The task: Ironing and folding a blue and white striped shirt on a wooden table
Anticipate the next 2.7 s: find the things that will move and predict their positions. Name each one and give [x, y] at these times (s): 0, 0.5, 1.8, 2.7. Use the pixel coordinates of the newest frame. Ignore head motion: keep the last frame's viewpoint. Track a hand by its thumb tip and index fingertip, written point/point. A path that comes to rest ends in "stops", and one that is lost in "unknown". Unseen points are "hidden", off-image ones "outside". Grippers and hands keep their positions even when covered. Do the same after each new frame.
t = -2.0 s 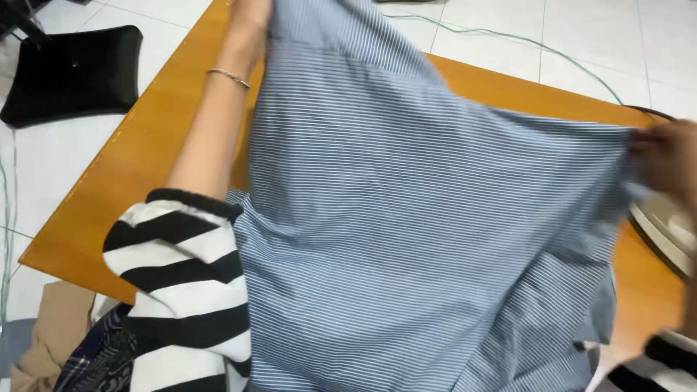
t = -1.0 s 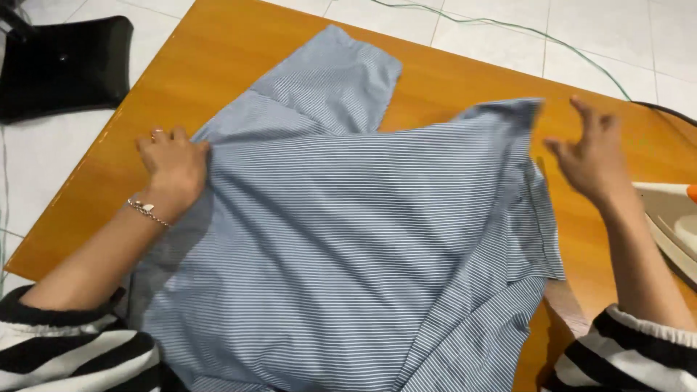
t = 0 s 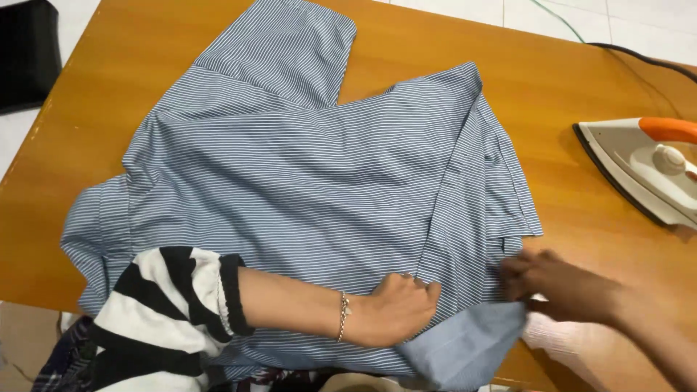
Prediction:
blue and white striped shirt: [310, 207] [316, 210] [357, 192] [379, 191]
left hand: [413, 306]/[422, 292] [504, 337]/[522, 327] [321, 48]/[299, 22] [283, 78]/[278, 48]
right hand: [526, 310]/[506, 308] [578, 242]/[584, 241] [453, 109]/[462, 83] [410, 280]/[367, 254]

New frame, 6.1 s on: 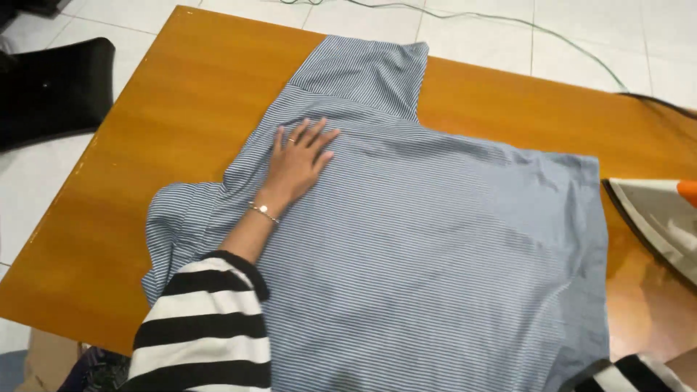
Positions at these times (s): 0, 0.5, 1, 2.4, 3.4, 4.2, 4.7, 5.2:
white iron with orange handle: [664, 223] [612, 225] [573, 227] [544, 201] [324, 197] [327, 145] [432, 171] [539, 189]
left hand: [332, 154]/[339, 130] [323, 148]/[328, 123] [322, 147]/[325, 121] [322, 147]/[325, 119] [270, 131]/[279, 111] [263, 132]/[276, 109] stops

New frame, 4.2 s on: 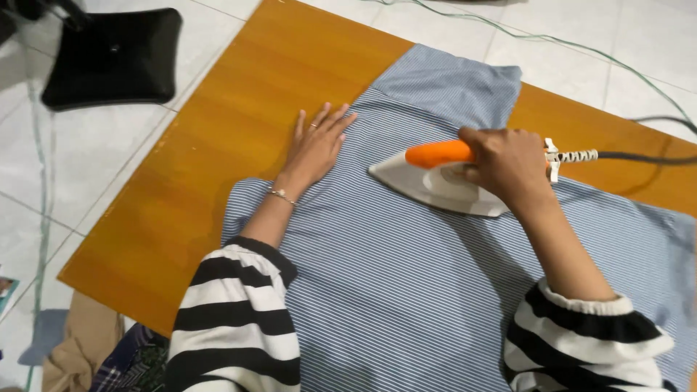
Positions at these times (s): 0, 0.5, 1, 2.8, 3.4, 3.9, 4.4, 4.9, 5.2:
blue and white striped shirt: [446, 250] [446, 250] [446, 250] [446, 250] [439, 248] [440, 277] [436, 309] [472, 292] [471, 312]
white iron with orange handle: [457, 176] [558, 220] [651, 251] outside stops
left hand: [342, 136]/[359, 115] [345, 137]/[358, 112] [345, 135]/[358, 112] [353, 121]/[359, 110] [421, 57]/[420, 57] [373, 152]/[408, 125] [299, 151]/[329, 134] [295, 90]/[276, 100] [269, 113]/[292, 121]
right hand: [469, 170]/[468, 142] [564, 209]/[581, 199] [678, 244]/[692, 239] [669, 228]/[683, 193] [640, 222]/[645, 205] outside [653, 308]/[647, 277] outside outside

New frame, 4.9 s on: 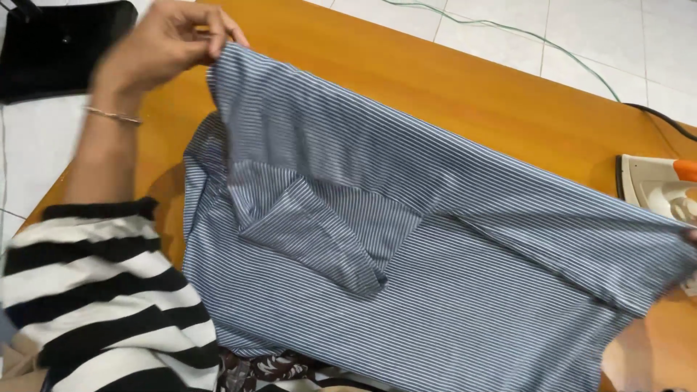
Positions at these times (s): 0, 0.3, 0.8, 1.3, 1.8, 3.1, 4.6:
blue and white striped shirt: [414, 234] [415, 253] [403, 226] [397, 225] [397, 225] [400, 238] [399, 232]
left hand: [234, 50]/[216, 58] [210, 69]/[234, 79] [283, 70]/[290, 68] [389, 156]/[386, 121] [346, 187]/[331, 145] [276, 91]/[290, 80] [301, 107]/[285, 78]
right hand: [652, 225]/[659, 209] [669, 226]/[684, 171] [593, 177]/[597, 169] [430, 188]/[434, 154] [538, 215]/[531, 181] [577, 187]/[568, 178] [530, 190]/[540, 160]

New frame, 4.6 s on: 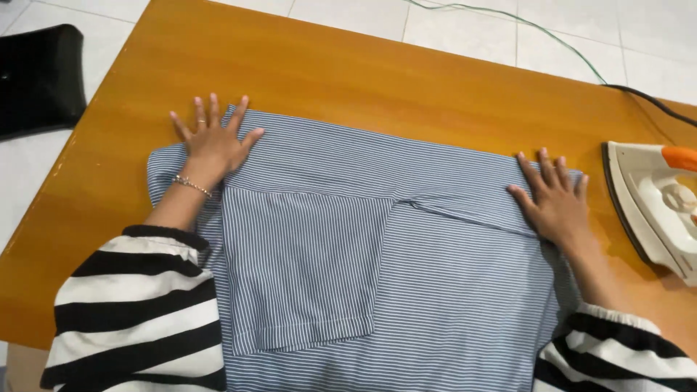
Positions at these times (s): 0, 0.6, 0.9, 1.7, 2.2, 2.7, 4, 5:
white iron with orange handle: [659, 205] [662, 196] [661, 201] [496, 176] [496, 177] [517, 173] [459, 170] [284, 148]
left hand: [263, 128]/[243, 98] [374, 197]/[373, 154] [377, 202]/[374, 153] [376, 197]/[372, 152] [376, 199]/[372, 153] [376, 199]/[371, 153] [360, 196]/[335, 137] [258, 182]/[224, 117]
right hand: [512, 189]/[520, 155] [674, 196]/[663, 158] [687, 184]/[676, 179] [513, 167]/[522, 159] [526, 168]/[532, 149] [531, 166]/[556, 159] [477, 158]/[500, 155] [324, 140]/[332, 119]

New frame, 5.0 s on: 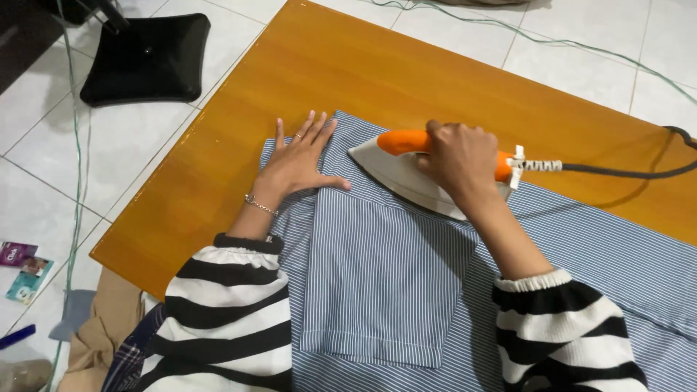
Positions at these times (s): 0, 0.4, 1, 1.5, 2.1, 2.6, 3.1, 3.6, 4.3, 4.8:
white iron with orange handle: [425, 169] [405, 160] [449, 170] [601, 230] [647, 255] [639, 247] [409, 240] [396, 246] [433, 285] [426, 310]
left hand: [354, 188]/[335, 121] [347, 195]/[334, 117] [347, 198]/[346, 132] [342, 193]/[347, 129] [343, 191]/[348, 129] [347, 188]/[353, 131] [362, 177]/[376, 155] stops
right hand: [424, 160]/[436, 142] [404, 146]/[416, 129] [457, 159]/[466, 137] [614, 221]/[641, 212] [662, 245]/outside [653, 243]/[693, 241] [429, 241]/[424, 219] [410, 251]/[406, 234] [452, 281]/[448, 276] [422, 313]/[430, 307]

